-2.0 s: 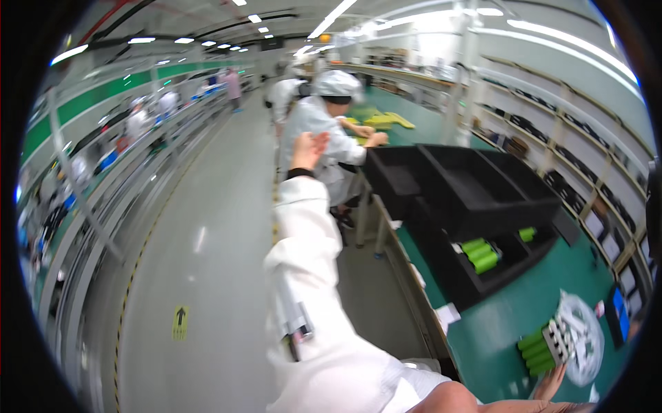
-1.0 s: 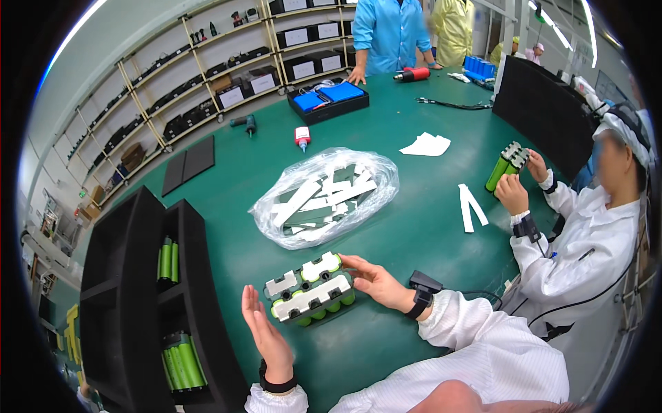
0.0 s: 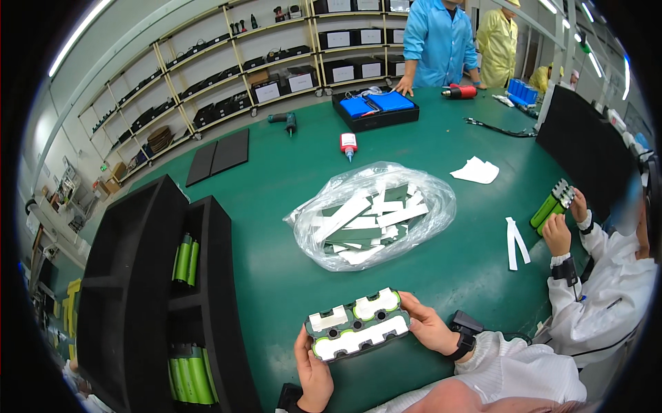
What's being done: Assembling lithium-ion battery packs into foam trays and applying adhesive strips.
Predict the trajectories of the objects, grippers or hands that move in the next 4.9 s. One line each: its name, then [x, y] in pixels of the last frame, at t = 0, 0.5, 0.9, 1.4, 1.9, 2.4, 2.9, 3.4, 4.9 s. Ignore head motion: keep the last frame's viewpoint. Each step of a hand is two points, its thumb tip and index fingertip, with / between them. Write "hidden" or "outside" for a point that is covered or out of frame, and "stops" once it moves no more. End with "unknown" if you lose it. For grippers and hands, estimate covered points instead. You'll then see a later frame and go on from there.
green battery pack with metal tabs: [358, 325] [357, 325] [361, 325] [367, 326] [379, 309] [382, 308] [382, 308] [376, 311] [356, 323]
left hand: [312, 350]/[303, 324] [316, 346]/[307, 329] [312, 348]/[303, 326] [319, 351]/[309, 330] [329, 338]/[321, 311] [340, 338]/[327, 307] [341, 338]/[330, 306] [324, 342]/[319, 318] [313, 346]/[302, 326]
right hand: [406, 324]/[393, 294] [410, 321]/[390, 292] [414, 320]/[391, 292] [413, 321]/[399, 293] [443, 298]/[420, 287] [446, 299]/[423, 287] [444, 301]/[420, 290] [425, 305]/[409, 282] [405, 316]/[390, 289]

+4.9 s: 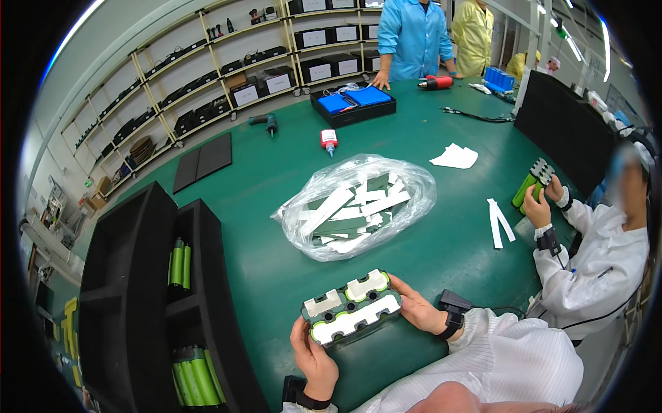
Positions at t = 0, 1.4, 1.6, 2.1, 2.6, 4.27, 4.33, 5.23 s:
green battery pack with metal tabs: [351, 310] [362, 283] [361, 274] [358, 274] [357, 286] [358, 281] stops
left hand: [311, 336]/[299, 318] [318, 321]/[310, 298] [318, 316]/[309, 294] [317, 311]/[308, 288] [318, 309]/[311, 287] [322, 311]/[310, 282] [322, 311]/[310, 282] [321, 312]/[312, 288]
right hand: [397, 299]/[380, 275] [415, 256]/[395, 253] [413, 244]/[395, 242] [408, 237]/[391, 232] [406, 263]/[380, 256] [406, 252]/[390, 242] [406, 253]/[391, 243] [406, 258]/[393, 247]

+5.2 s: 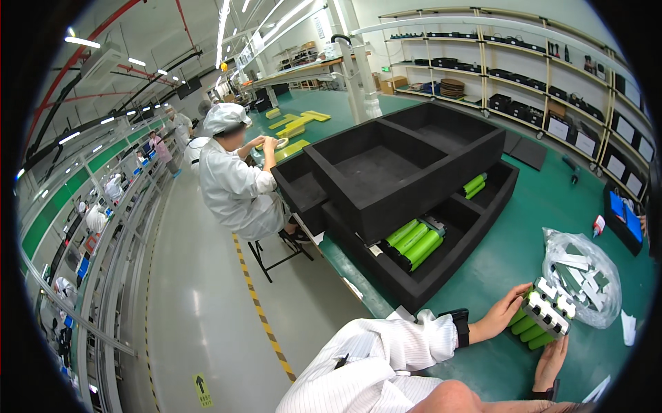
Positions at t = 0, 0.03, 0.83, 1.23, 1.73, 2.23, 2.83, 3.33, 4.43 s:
green battery pack with metal tabs: [542, 315] [542, 315] [543, 318] [533, 311] [533, 310] [528, 309] [529, 313] [540, 321] [546, 318]
left hand: [521, 299]/[531, 284] [521, 299]/[531, 284] [521, 303]/[529, 287] [508, 291]/[517, 278] [505, 289]/[514, 274] [502, 290]/[509, 285] [500, 290]/[507, 299] [520, 336]/[528, 289] [523, 339]/[530, 282]
right hand: [562, 340]/[564, 327] [562, 340]/[564, 327] [558, 344]/[560, 330] [555, 332]/[559, 312] [554, 329]/[561, 307] [546, 335]/[557, 312] [525, 345]/[552, 320] [524, 346]/[540, 330] [533, 346]/[548, 332]

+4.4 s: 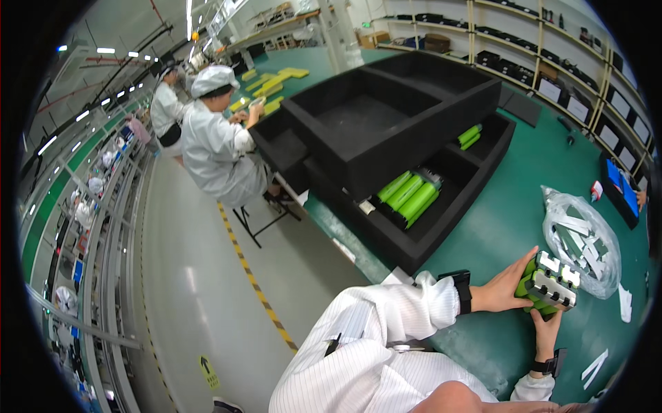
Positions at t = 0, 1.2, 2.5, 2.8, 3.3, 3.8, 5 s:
green battery pack with metal tabs: [548, 284] [559, 300] [579, 344] [587, 346] [586, 346] [608, 325] [634, 314]
left hand: [526, 305]/[533, 244] [520, 339]/[543, 304] [507, 348]/[514, 351] [506, 343]/[513, 347] [506, 339]/[516, 341] [504, 337]/[520, 335] [505, 336]/[518, 331]
right hand: [534, 312]/[549, 298] [544, 339]/[553, 327] [558, 368]/[574, 358] [555, 358]/[577, 370] [542, 346]/[576, 351] [576, 318]/[604, 334] unknown

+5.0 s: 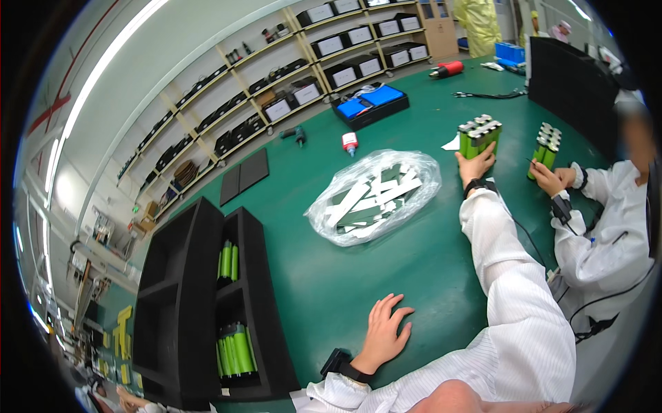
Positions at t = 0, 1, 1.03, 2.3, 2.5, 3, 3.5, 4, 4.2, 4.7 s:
empty black foam tray: [178, 294] [178, 294] [178, 294] [170, 234] [219, 237] [300, 227] [298, 227] [322, 200] [322, 212] [356, 193]
left hand: [409, 324]/[411, 310] [408, 329]/[395, 305] [403, 336]/[384, 308] [185, 361]/[169, 365] [239, 379]/[218, 381] [370, 364]/[350, 370] [394, 358]/[378, 362] [371, 361]/[352, 338] [344, 351]/[296, 339] [319, 371]/[277, 365]
right hand: [458, 153]/[496, 142] [450, 180]/[459, 165] [448, 184]/[456, 168] [410, 242]/[409, 214] [366, 315]/[357, 263] [375, 288]/[385, 265] [394, 276]/[383, 252] [417, 250]/[395, 245] [422, 241]/[402, 235] [446, 216]/[425, 216]

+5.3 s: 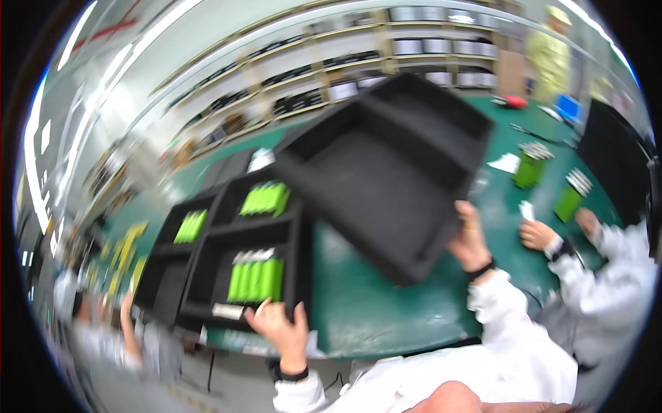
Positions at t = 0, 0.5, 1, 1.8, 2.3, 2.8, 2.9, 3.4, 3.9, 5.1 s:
empty black foam tray: [388, 165] [272, 201] [266, 204] [266, 202] [311, 160] [301, 166] [287, 175] [267, 200] [252, 220] [288, 179]
left hand: [300, 306]/[285, 307] [213, 314]/[205, 302] [202, 304]/[182, 294] [189, 294]/[162, 289] [242, 297]/[202, 283] [245, 317]/[221, 314] [246, 318]/[223, 315] [252, 320]/[232, 318] [251, 317]/[230, 315] [231, 309]/[216, 308]
right hand: [460, 204]/[445, 201] [320, 220]/[331, 223] [305, 267]/[307, 243] [287, 243]/[315, 227] [415, 168]/[401, 170] [379, 157]/[364, 164] [361, 161]/[348, 170] [319, 182]/[315, 196] [309, 204]/[312, 203] [340, 317]/[336, 311]

